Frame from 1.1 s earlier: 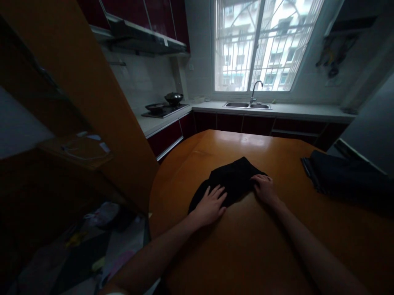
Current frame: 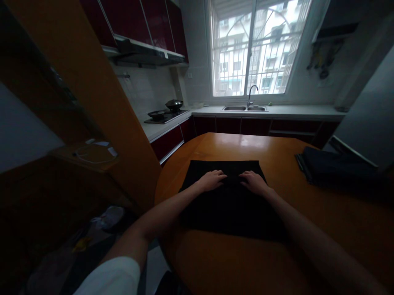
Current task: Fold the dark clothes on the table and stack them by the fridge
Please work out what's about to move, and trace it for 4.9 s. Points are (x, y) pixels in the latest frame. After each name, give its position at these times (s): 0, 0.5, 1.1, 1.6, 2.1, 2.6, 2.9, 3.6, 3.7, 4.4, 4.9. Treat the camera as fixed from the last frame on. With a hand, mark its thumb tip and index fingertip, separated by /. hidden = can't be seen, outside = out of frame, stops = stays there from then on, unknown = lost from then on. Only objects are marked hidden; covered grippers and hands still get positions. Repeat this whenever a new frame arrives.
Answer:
black garment with white-striped cuff: (229, 201) (243, 216) (237, 211) (212, 107) (204, 155) (200, 154) (190, 157) stops
navy blue garment: (339, 166) (339, 166) (339, 166) (339, 166) (339, 166) (339, 166) (339, 166) (270, 172) (254, 173) (238, 192) (233, 189)
left hand: (222, 183)/(227, 177) (236, 192)/(240, 173) (229, 152)/(231, 151) (196, 75)/(201, 69) (181, 166)/(184, 165) (207, 162)/(207, 158) (192, 166)/(196, 161) (217, 168)/(220, 165) (220, 170)/(223, 166) (214, 163)/(218, 165) (224, 177)/(228, 175)
right hand: (242, 183)/(239, 178) (244, 173)/(243, 178) (279, 174)/(275, 177) (280, 176)/(273, 183) (272, 178)/(268, 184) (269, 180)/(268, 185) (297, 167)/(294, 163) (259, 176)/(257, 178) (251, 180)/(247, 181) (272, 178)/(263, 181) (252, 193)/(252, 190)

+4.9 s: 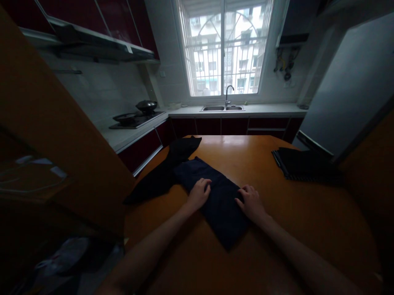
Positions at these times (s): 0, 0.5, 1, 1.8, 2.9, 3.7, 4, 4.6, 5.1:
navy blue garment: (219, 199) (225, 197) (220, 203) (207, 226) (225, 223) (179, 105) (172, 167) (174, 163) (175, 166)
left hand: (208, 185)/(212, 183) (215, 188)/(210, 173) (204, 185)/(207, 184) (211, 202)/(210, 190) (220, 195)/(227, 193) (149, 111)/(151, 109) (143, 211)/(144, 204) (184, 174)/(183, 168) (193, 174)/(197, 169)
right hand: (237, 199)/(237, 196) (219, 248)/(206, 250) (234, 203)/(232, 203) (229, 220)/(228, 222) (248, 200)/(245, 214) (247, 203)/(246, 212) (245, 204)/(246, 212) (246, 202)/(246, 209) (274, 171)/(273, 167)

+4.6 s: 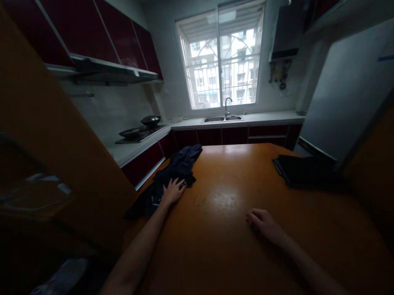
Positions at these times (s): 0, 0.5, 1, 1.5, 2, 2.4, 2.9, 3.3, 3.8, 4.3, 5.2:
plain black garment: (308, 171) (308, 171) (306, 168) (229, 203) (234, 204) (239, 202) (248, 205) (245, 207) (244, 208) (238, 213) (176, 183)
left hand: (185, 185)/(185, 179) (194, 186)/(198, 180) (214, 193)/(217, 194) (214, 193)/(216, 189) (225, 204)/(231, 204) (244, 226)/(250, 226) (237, 217)/(238, 217) (194, 182)/(194, 183) (219, 198)/(219, 185) (202, 157)/(203, 157) (152, 183)/(155, 182)
right hand: (247, 214)/(248, 222) (275, 180)/(274, 175) (291, 173)/(290, 175) (243, 201)/(240, 203) (246, 200)/(243, 200) (263, 199)/(258, 189) (268, 206)/(269, 206) (286, 211)/(288, 213) (264, 205)/(261, 196) (268, 191)/(266, 196) (258, 199)/(258, 206)

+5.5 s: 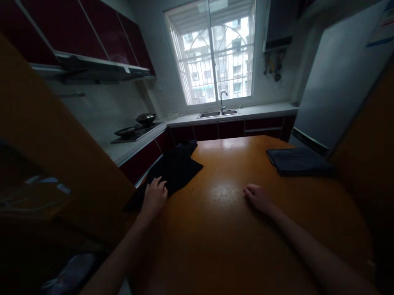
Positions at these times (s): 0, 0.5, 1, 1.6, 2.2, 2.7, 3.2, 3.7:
gray-blue garment with white trim: (299, 161) (299, 161) (297, 156) (241, 218) (241, 202) (227, 192) (226, 191) (240, 194)
left hand: (167, 189)/(169, 184) (193, 168)/(191, 166) (216, 177)/(218, 176) (243, 224)/(247, 207) (240, 230)/(254, 220) (196, 172)/(192, 165) (210, 179)/(209, 173) (219, 185)/(222, 183)
right hand: (246, 190)/(247, 196) (264, 177)/(260, 175) (281, 167)/(279, 168) (248, 188)/(245, 188) (258, 188)/(258, 192) (252, 185)/(250, 187) (234, 205)/(233, 206) (283, 170)/(279, 168)

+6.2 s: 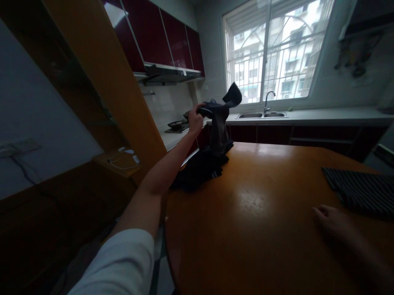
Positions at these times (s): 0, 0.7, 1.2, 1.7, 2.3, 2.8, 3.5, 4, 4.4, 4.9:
gray-blue garment with white trim: (219, 119) (227, 161) stops
black and white striped garment: (363, 190) outside (310, 204) (291, 217) (279, 222) (286, 226) (292, 231) (244, 186) (224, 168) (209, 155)
left hand: (200, 113)/(205, 105) (243, 190)/(246, 191) (244, 185)/(246, 182) (263, 223)/(275, 220) (226, 173)/(228, 169) (259, 216)/(272, 216) (285, 221)/(292, 212) unknown
right hand: (312, 209)/(314, 215) (342, 199)/(346, 193) (276, 205)/(282, 208) (393, 207)/(387, 203) (289, 217)/(284, 212) (314, 196)/(318, 202) (300, 208)/(294, 199) (343, 193)/(338, 195) (320, 198)/(315, 199) (315, 199)/(313, 200)

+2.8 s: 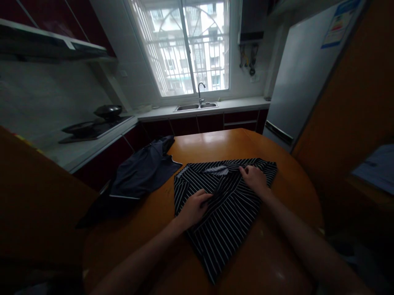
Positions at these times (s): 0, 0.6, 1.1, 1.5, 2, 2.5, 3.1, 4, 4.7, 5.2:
black and white striped garment: (222, 206) (221, 211) (186, 191) (163, 177) (138, 164) (140, 161) (139, 164) (138, 164) (174, 175) (223, 217)
left hand: (207, 204)/(216, 199) (225, 199)/(229, 189) unknown
right hand: (240, 168)/(244, 172) (232, 183)/(228, 177) (254, 160)/(252, 163) (244, 169)/(242, 170) (242, 171)/(241, 171) (239, 171)/(238, 174) (217, 191)/(216, 177) (219, 191)/(218, 180) (230, 173)/(228, 170) (232, 177)/(232, 174)

